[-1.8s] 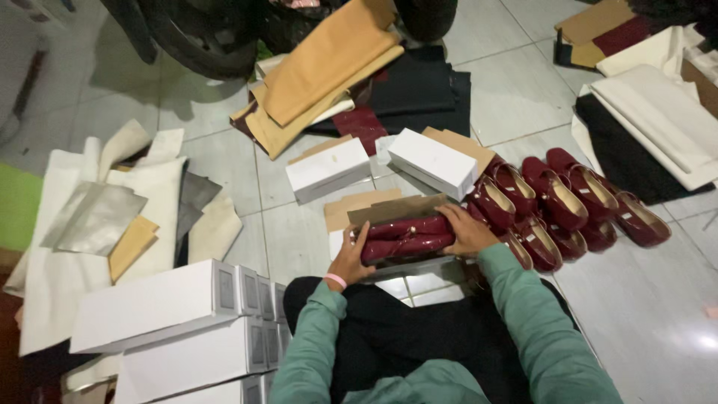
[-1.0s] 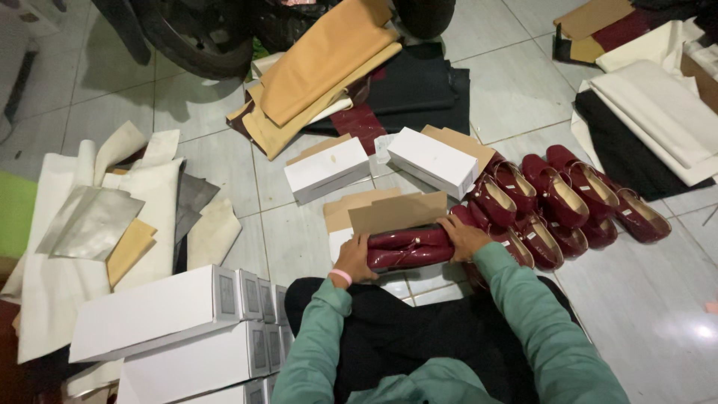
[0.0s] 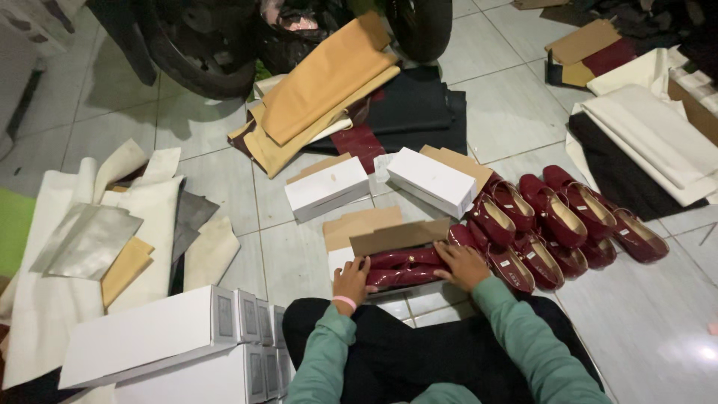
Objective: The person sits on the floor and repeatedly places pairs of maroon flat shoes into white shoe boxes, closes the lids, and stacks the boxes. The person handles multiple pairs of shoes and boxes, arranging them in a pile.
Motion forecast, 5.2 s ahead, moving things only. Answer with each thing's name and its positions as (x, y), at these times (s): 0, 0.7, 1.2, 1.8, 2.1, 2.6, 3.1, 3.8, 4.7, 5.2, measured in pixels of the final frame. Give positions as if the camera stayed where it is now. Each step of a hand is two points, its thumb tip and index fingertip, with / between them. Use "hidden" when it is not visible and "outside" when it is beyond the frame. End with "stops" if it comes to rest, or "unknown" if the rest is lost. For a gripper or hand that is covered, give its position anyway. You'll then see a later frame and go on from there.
pair of maroon flat shoes: (406, 268) (403, 261) (399, 254) (387, 251) (387, 251) (387, 251) hidden hidden hidden hidden
white shoe box: (406, 263) (405, 264) (405, 264) (406, 264) (401, 263) (398, 265) (399, 269) (404, 264) (427, 256) (389, 251)
left hand: (374, 292)/(367, 258) (367, 278)/(358, 258) (369, 283)/(358, 249) (380, 282)/(359, 248) (378, 283)/(358, 249) (375, 282)/(346, 248) (381, 290)/(385, 276) (379, 290)/(387, 277) unknown
right hand: (434, 273)/(435, 241) (447, 262)/(450, 240) (445, 275)/(443, 247) (436, 271)/(447, 244) (407, 249)/(415, 216) (392, 262)/(377, 244) (431, 283)/(401, 268) (437, 285)/(420, 274) (450, 298)/(442, 274) (415, 285)/(418, 245)

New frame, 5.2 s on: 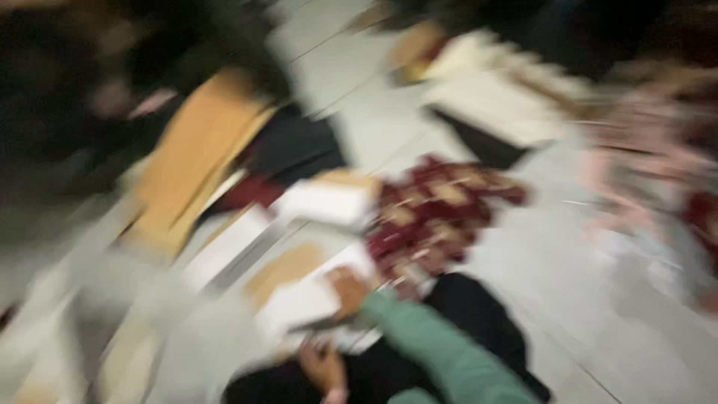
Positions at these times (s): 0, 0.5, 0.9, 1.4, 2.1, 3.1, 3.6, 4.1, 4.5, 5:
white shoe box: (314, 301) outside outside outside stops
white shoe box: (286, 272) (286, 272) (286, 272) (286, 272) (312, 288) (328, 308) (321, 298) (329, 300) (329, 305) (342, 296)
left hand: (331, 333)/(308, 327) outside outside outside (309, 327)/(273, 328) (279, 329)/(281, 330) (310, 321)/(287, 302) (318, 310)/(322, 294) (308, 320)/(313, 306) (327, 322)/(316, 309)
right hand: (342, 331)/(328, 292) (330, 382)/(308, 343) (345, 393)/(332, 378) (351, 391)/(341, 377) (376, 367)/(373, 354) (365, 315)/(366, 302) (339, 311)/(352, 294) (348, 303)/(351, 296) (365, 288)/(361, 277) (372, 282)/(368, 274)

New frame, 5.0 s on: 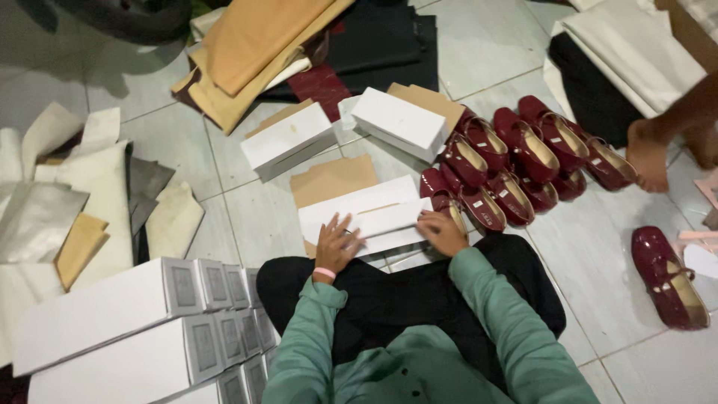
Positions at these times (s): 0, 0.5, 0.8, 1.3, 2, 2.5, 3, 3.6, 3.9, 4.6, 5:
white shoe box: (384, 227) (384, 231) (376, 243) (379, 226) (361, 227) (356, 214) (340, 215) (252, 212) (292, 196) (259, 198) (276, 202)
left hand: (364, 246)/(357, 231) (367, 235)/(356, 228) (323, 237)/(323, 221) (334, 199)/(337, 209) (338, 249)/(336, 239) (332, 241)/(333, 234) (335, 241)/(339, 232) (277, 250)/(282, 244) (286, 248)/(279, 243) (248, 261)/(231, 246) (337, 320)/(324, 303)
right hand: (420, 225)/(419, 216) (410, 228)/(418, 204) (412, 224)/(423, 216) (422, 257)/(416, 244) (454, 248)/(463, 229) (459, 245)/(463, 235) (492, 247)/(494, 240) (462, 247)/(464, 239) (441, 243)/(445, 238) (419, 248)/(421, 245) (255, 381)/(240, 304)

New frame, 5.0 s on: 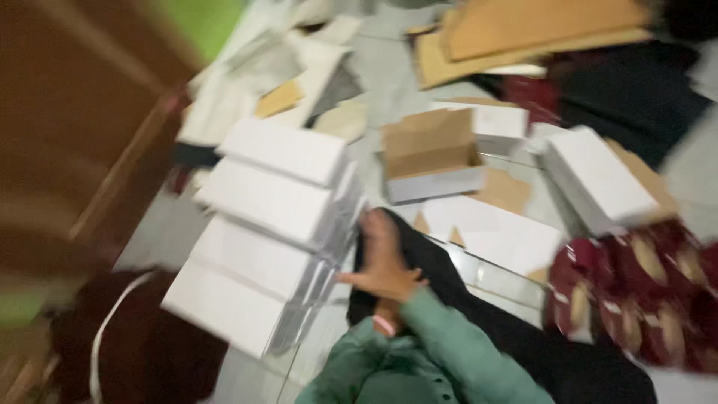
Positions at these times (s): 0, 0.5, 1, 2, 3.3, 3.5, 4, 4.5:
pair of maroon flat shoes: hidden hidden hidden (489, 298) (464, 272) (465, 272) (494, 298) (494, 284)
white shoe box: (267, 204) (303, 235) (498, 264) (489, 290) (485, 266) (481, 275) (462, 278) (466, 290)
left hand: (414, 291)/(413, 270) (418, 292)/(417, 274) (456, 265)/(474, 231) (473, 261)/(501, 241) (462, 253)/(453, 223) (466, 254)/(458, 224) (443, 281)/(460, 235) (456, 286)/(460, 240)
right hand: (341, 279)/(371, 218) (351, 295)/(360, 250) (517, 319)/(544, 297) (532, 322)/(543, 303) (465, 305)/(490, 255) (464, 303)/(493, 263) (564, 197)/(483, 196) (469, 308)/(503, 283)

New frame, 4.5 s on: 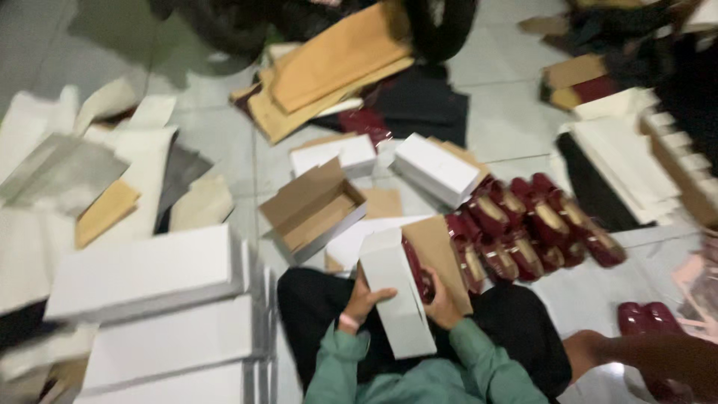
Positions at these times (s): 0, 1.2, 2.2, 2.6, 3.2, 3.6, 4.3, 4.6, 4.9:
pair of maroon flat shoes: (417, 273) (506, 295) (516, 298) (475, 281) (427, 292) (431, 313) (425, 313) (421, 307) (418, 308)
white shoe box: (402, 292) (283, 204) (284, 229) stops
white shoe box: (436, 169) (436, 169) (423, 221) (427, 239) stops
left hand: (394, 293)/(375, 254) (351, 215)/(337, 212) (456, 268)/(458, 229) (441, 301)/(433, 257) (411, 330)/(392, 272) (418, 349)/(390, 294) (407, 353)/(385, 295) (405, 349)/(386, 295) (405, 356)/(390, 296)
right hand: (411, 304)/(422, 269) (524, 316)/(501, 293) (538, 303)/(510, 285) (485, 312)/(482, 269) (439, 316)/(418, 268) (459, 346)/(449, 284) (459, 337)/(442, 285) (454, 327)/(435, 272) (451, 323)/(425, 283)

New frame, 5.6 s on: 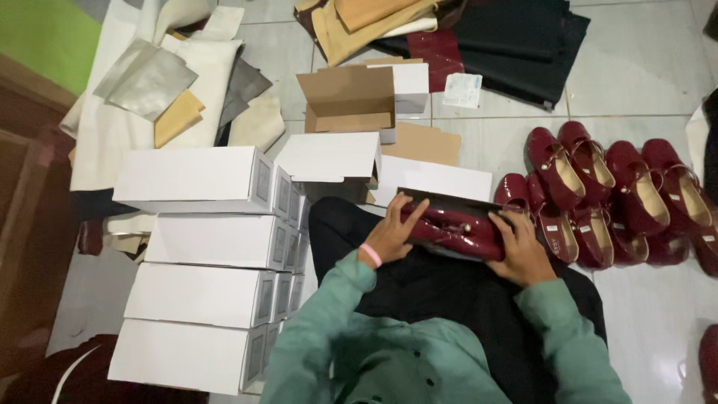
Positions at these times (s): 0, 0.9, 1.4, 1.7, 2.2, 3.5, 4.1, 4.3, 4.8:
pair of maroon flat shoes: (454, 232) (445, 237) (444, 231) (447, 230) (445, 214) (431, 206) (431, 206) (431, 206) hidden
white shoe box: (449, 203) (452, 213) (446, 221) (449, 224) (449, 207) (441, 200) (435, 198) stops
left hand: (410, 245)/(425, 203) (414, 213)/(407, 208) (404, 242)/(405, 208) (405, 240)/(407, 210) (396, 212)/(398, 187) (403, 220)/(396, 186) (406, 222)/(396, 188) (404, 222)/(396, 189) (401, 221)/(370, 178)
right hand: (490, 264)/(494, 217) (476, 239)/(483, 214) (471, 253)/(478, 223) (470, 255)/(484, 221) (492, 232)/(501, 205) (472, 238)/(491, 211) (443, 208)/(459, 179) (425, 178)/(426, 148) (445, 227)/(431, 205)

